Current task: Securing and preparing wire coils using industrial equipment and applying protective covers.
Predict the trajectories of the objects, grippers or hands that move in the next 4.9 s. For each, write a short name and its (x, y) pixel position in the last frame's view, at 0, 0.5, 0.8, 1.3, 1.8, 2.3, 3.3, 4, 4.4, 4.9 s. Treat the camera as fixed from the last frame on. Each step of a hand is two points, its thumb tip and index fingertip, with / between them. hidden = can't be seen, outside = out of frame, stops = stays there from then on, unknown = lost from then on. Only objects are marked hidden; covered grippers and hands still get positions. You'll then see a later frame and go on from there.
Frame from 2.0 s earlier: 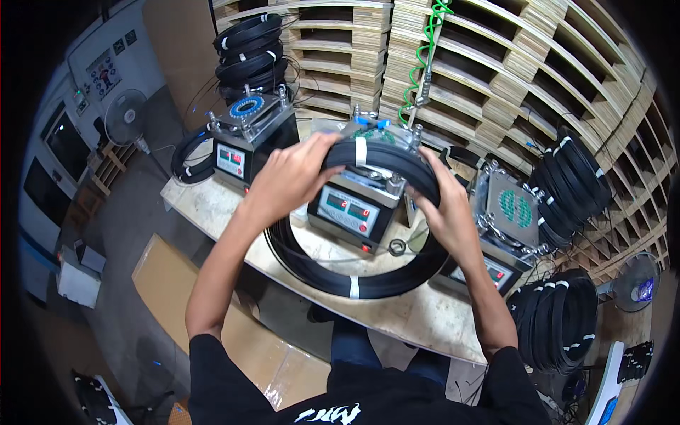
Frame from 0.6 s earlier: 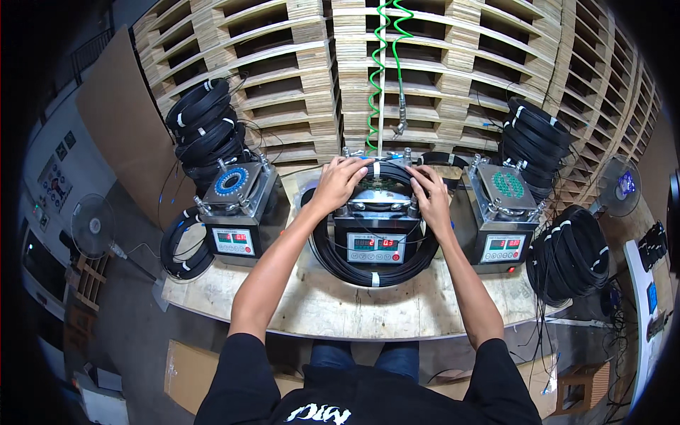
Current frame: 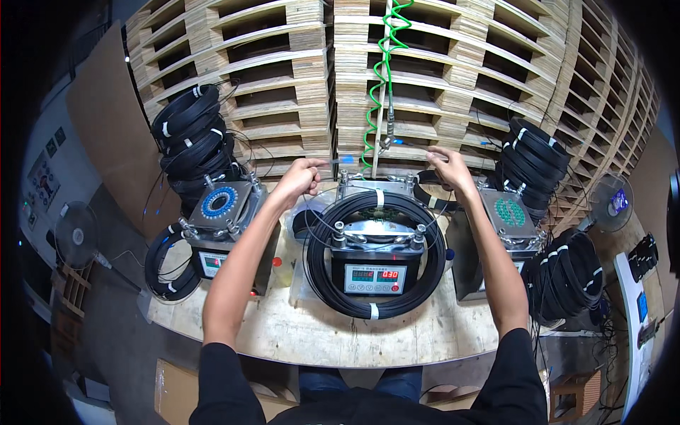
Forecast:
cable end with blue connector: (346, 160) (372, 177) (364, 186) (364, 184) (369, 187) (364, 187) (370, 190) stops
cable end with blue connector: (398, 142) (385, 174) (384, 170) (388, 179) (387, 194) stops
left hand: (315, 168)/(327, 163) (356, 174)/(357, 169) (356, 181)/(360, 176) (360, 180)/(356, 177) (363, 185)/(364, 179) (356, 185)/(359, 179) (367, 186)/(366, 184) (381, 191)/(369, 189) (370, 194)/(371, 184) (372, 195)/(369, 190)
right hand: (431, 163)/(427, 153) (412, 173)/(405, 165) (407, 174)/(398, 169) (394, 180)/(390, 173) (394, 191)/(393, 186) (387, 187)/(386, 186) (391, 196)/(390, 191) (384, 189)/(382, 186) (389, 195)/(388, 188) (389, 193)/(390, 185)

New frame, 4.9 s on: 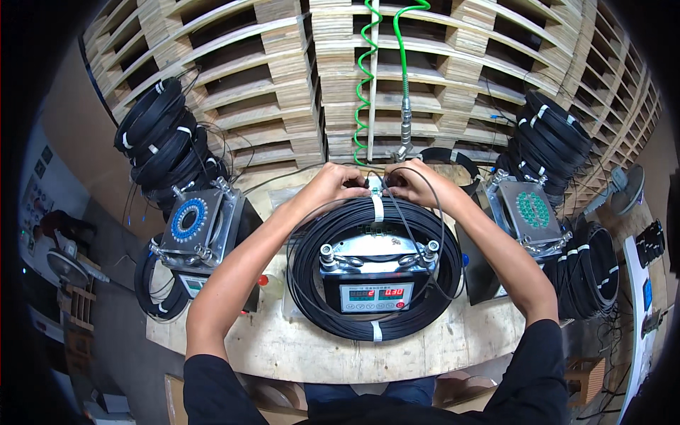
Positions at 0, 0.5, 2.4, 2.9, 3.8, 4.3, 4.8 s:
left hand: (368, 195)/(363, 188) (366, 192)/(366, 187) (349, 148)/(362, 177) (351, 150)/(363, 177) (348, 148)/(359, 177) (348, 146)/(362, 175) (333, 152)/(335, 147)
right hand: (389, 191)/(390, 181) (389, 192)/(391, 181) (424, 159)/(422, 164) (422, 158)/(419, 164) (422, 159)/(419, 162) (422, 156)/(425, 163) (410, 170)/(406, 169)

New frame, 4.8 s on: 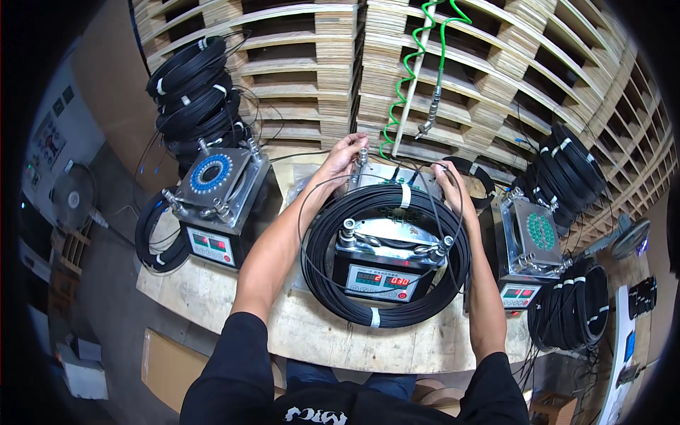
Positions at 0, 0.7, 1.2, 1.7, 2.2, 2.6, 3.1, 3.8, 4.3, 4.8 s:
left hand: (364, 138)/(366, 135) (360, 135)/(360, 145) (342, 140)/(349, 143) (349, 141)/(354, 143) (351, 140)/(356, 144) (331, 194)/(324, 179) (380, 249)/(365, 237) (331, 244)/(329, 238) (339, 249)/(333, 231) (338, 245)/(332, 232)
right hand: (435, 170)/(431, 169) (430, 175)/(428, 175) (429, 175)/(427, 176) (428, 174)/(426, 175) (429, 175)/(426, 176) (462, 192)/(465, 172) (415, 308)/(415, 304) (425, 257)/(433, 241) stops

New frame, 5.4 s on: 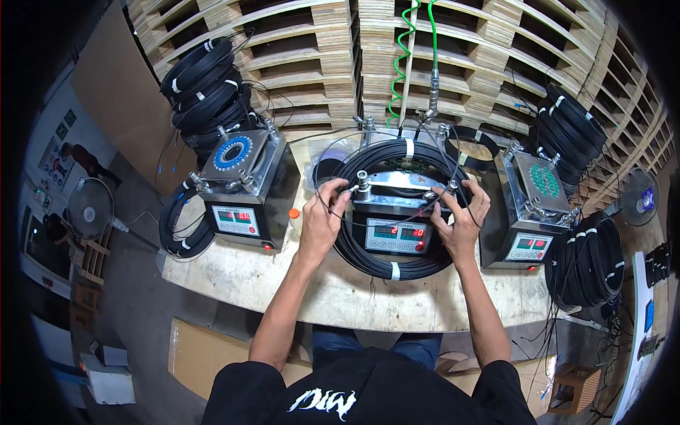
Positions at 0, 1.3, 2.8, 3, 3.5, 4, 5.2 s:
right hand: (439, 207)/(442, 191) (464, 208)/(468, 206) (474, 200)/(480, 199) (472, 202)/(477, 201) (466, 208)/(469, 203) (463, 206)/(469, 208) (461, 206)/(470, 211)

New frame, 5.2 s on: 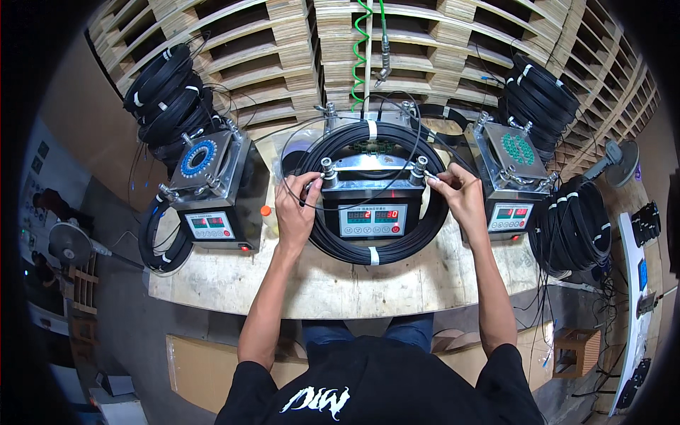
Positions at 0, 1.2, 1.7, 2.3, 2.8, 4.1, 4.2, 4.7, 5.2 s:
left hand: (319, 183)/(317, 179) (312, 190)/(313, 173) (318, 190)/(311, 173) (316, 184)/(306, 180) (265, 156)/(268, 151) (290, 180)/(295, 170) (297, 182)/(296, 171) (298, 178)/(298, 166) (289, 132)/(299, 130)
right hand: (432, 181)/(443, 185) (379, 250)/(390, 230) (408, 233)/(411, 216) (434, 179)/(442, 180) (484, 174)/(477, 181) (463, 166)/(440, 159) (461, 168)/(439, 160) (458, 173)/(440, 162) (474, 126)/(447, 126)

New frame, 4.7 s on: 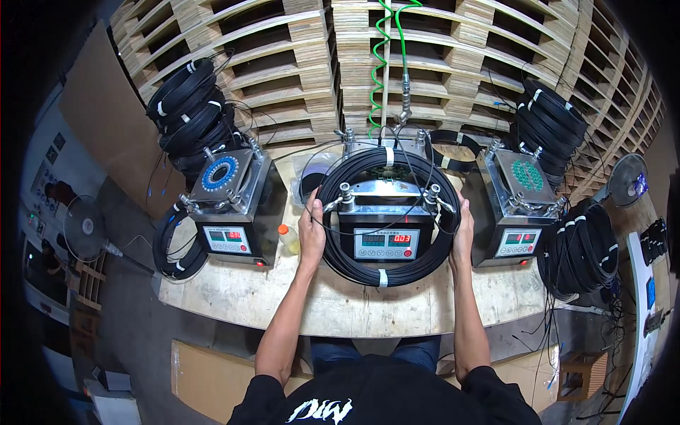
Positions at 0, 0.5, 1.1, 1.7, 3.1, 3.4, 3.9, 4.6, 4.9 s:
left hand: (317, 200)/(317, 189) (310, 156)/(319, 154) (324, 123)/(342, 133) (335, 137)/(337, 138) (339, 138)/(345, 148) (341, 138)/(349, 146) (331, 136)/(342, 143) (310, 116)/(329, 128) (311, 123)/(332, 130)
right hand: (469, 200)/(453, 189) (485, 155)/(460, 154) (458, 116)/(438, 128) (423, 130)/(418, 129) (428, 132)/(423, 138) (431, 131)/(426, 135) (436, 129)/(424, 138) (439, 128)/(423, 139) (447, 128)/(433, 134)

